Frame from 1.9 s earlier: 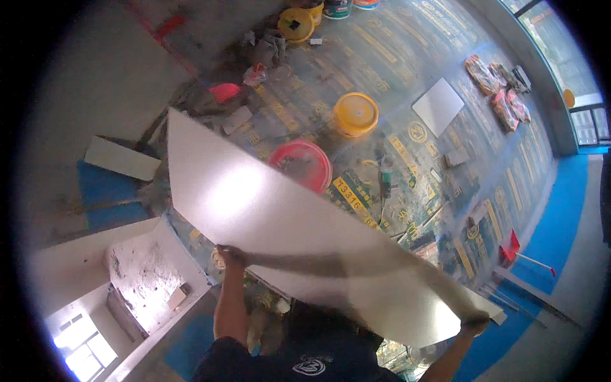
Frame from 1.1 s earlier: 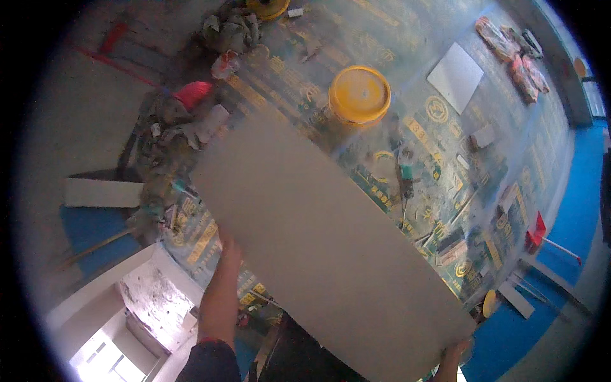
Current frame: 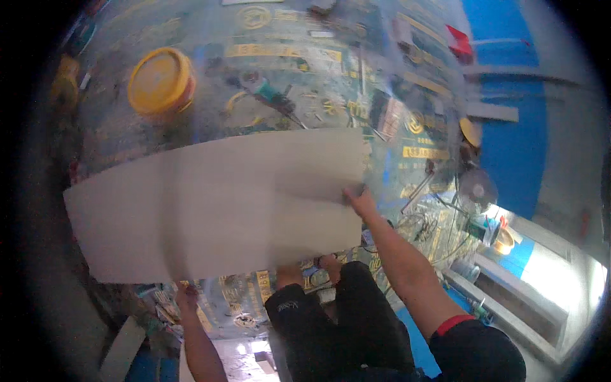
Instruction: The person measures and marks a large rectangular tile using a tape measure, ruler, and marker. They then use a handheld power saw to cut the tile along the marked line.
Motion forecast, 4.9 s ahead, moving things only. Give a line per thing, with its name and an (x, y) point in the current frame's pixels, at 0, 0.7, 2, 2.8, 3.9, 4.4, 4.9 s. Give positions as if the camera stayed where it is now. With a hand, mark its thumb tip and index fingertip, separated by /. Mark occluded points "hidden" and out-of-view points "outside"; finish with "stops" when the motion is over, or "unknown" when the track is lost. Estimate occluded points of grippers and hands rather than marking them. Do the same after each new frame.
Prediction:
large beige rectangular tile: (224, 205) (226, 192) (226, 192) hidden hidden hidden hidden
left hand: (177, 282)/(183, 278) (247, 338)/(243, 334) (409, 280)/(403, 280) (458, 263)/(457, 265) (509, 252)/(508, 253) (510, 241)/(508, 240) (534, 216)/(533, 215)
right hand: (343, 190)/(361, 187) (364, 296)/(363, 300) (347, 340)/(344, 340) (482, 316)/(477, 315) (495, 289)/(491, 288) (496, 281)/(493, 281) (514, 252)/(512, 253)

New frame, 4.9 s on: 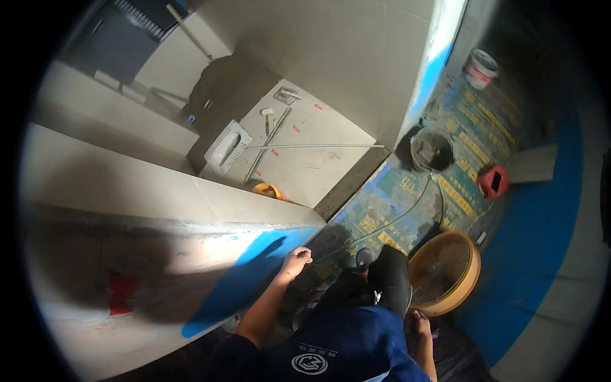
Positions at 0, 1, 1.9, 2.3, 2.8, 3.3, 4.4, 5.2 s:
long metal ruler with tape scale: (315, 146) (315, 146) (315, 146) (309, 152) (285, 91) (310, 36) (247, 277) (164, 370)
white marker pen: hidden (263, 99) (260, 104) (261, 103) hidden hidden (413, 304) hidden
left hand: (310, 256)/(311, 255) (323, 200)/(325, 202) (271, 131)/(271, 133) (272, 122)/(268, 119) (279, 149)/(271, 148) (339, 198)/(334, 200) (390, 300)/(392, 300) (340, 325)/(345, 322)
right hand: (414, 312)/(411, 314) (395, 105)/(397, 111) (313, 149)/(315, 142) (312, 150)/(314, 150) (292, 96)/(293, 98) (303, 49)/(305, 56) (272, 292)/(275, 296) (176, 375)/(181, 371)

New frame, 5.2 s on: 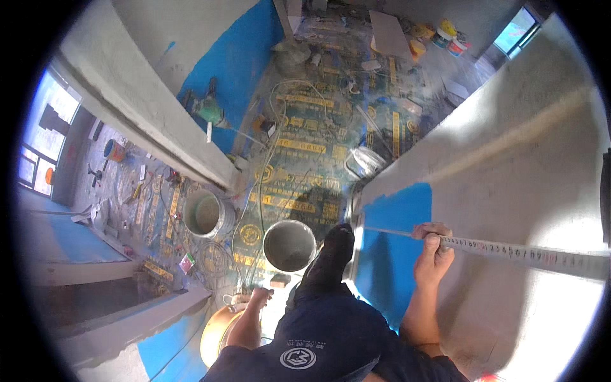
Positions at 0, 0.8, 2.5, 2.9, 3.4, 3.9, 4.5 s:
long metal ruler with tape scale: (458, 244) (432, 51) (396, 20) (417, 16) (382, 32) (380, 38) (378, 38)
left hand: (273, 292)/(271, 296) (259, 116)/(257, 121) (321, 22)/(319, 23) (336, 10)/(335, 11) (346, 2)/(346, 3) (378, 27)/(378, 28) (366, 24)/(368, 27)
right hand: (434, 236)/(424, 234) (422, 46)/(417, 50) (392, 21)/(393, 23) (419, 12)/(419, 16) (386, 31)/(382, 33) (380, 46)/(377, 48) (370, 32)/(368, 35)

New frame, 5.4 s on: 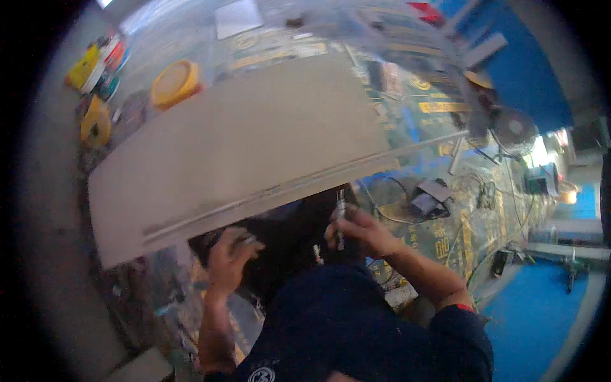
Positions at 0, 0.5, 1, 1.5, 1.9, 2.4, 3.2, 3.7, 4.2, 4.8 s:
long metal ruler with tape scale: (310, 178) (310, 178) (310, 178) (310, 178) (326, 173) (336, 174) (339, 176) (340, 176) (337, 178) (333, 180)
white marker pen: (341, 220) (308, 220) (308, 221) (315, 219) (195, 208) (201, 206) (196, 210) (194, 210) (147, 250) (137, 272)
left hand: (251, 245)/(251, 239) (288, 246)/(289, 240) (289, 242)/(284, 236) (300, 240)/(295, 230) (204, 220)/(192, 215) (212, 218)/(201, 219) (208, 219)/(198, 220) (206, 217)/(196, 217) (167, 257)/(156, 252) (150, 280)/(139, 268)
right hand: (333, 224)/(329, 227) (314, 209)/(310, 212) (312, 214)/(314, 212) (307, 224)/(309, 212) (383, 156)/(386, 140) (397, 160)/(398, 155) (393, 165)/(389, 162) (395, 165)/(390, 163) unknown

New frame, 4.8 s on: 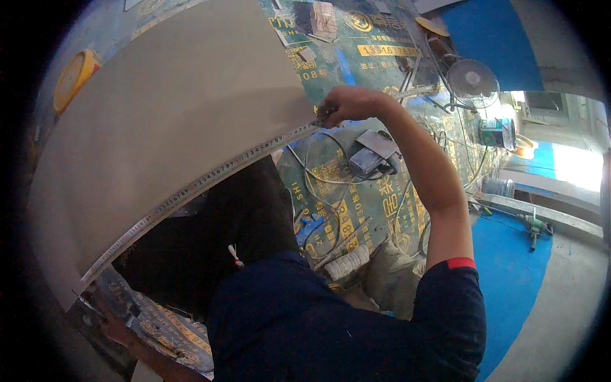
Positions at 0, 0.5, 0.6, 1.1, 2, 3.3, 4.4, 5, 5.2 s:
long metal ruler with tape scale: (246, 155) (251, 154) (252, 153) (255, 152) (227, 168) (232, 166) (227, 94) stops
white marker pen: (89, 305) (87, 305) (86, 304) (90, 306) (97, 311) (92, 298) (62, 270) (61, 268) (59, 273)
left hand: (102, 307)/(88, 300) (101, 305)/(88, 299) (101, 304)/(89, 297) (104, 304)/(93, 298) (106, 321)/(101, 318) (105, 303)/(97, 301) (65, 276)/(59, 264) (65, 273)/(59, 262) (62, 278)/(57, 268)
right hand: (329, 128)/(325, 123) (329, 129)/(322, 123) (330, 128)/(323, 122) (331, 128)/(327, 123) (335, 117)/(338, 116) (346, 114)/(350, 113) (301, 72)/(296, 70) stops

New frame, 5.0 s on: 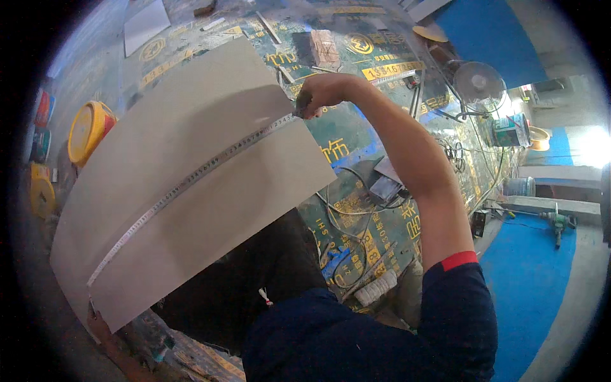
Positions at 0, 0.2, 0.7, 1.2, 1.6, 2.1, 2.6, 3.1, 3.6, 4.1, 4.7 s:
long metal ruler with tape scale: (243, 144) (238, 145) (230, 157) (220, 158) (220, 158) (50, 134) hidden hidden hidden (114, 328) (127, 344)
white marker pen: (92, 307) (89, 310) (98, 291) (98, 295) (98, 294) hidden hidden hidden hidden hidden (68, 262)
left hand: (96, 311)/(89, 301) (93, 315)/(87, 306) (102, 301)/(96, 290) (104, 308)/(98, 297) (102, 307)/(99, 300) unknown
right hand: (311, 118)/(305, 115) (308, 118)/(301, 115) (320, 110)/(325, 110) (321, 107)/(321, 105) (320, 105)/(319, 103) (88, 180)/(99, 114) unknown

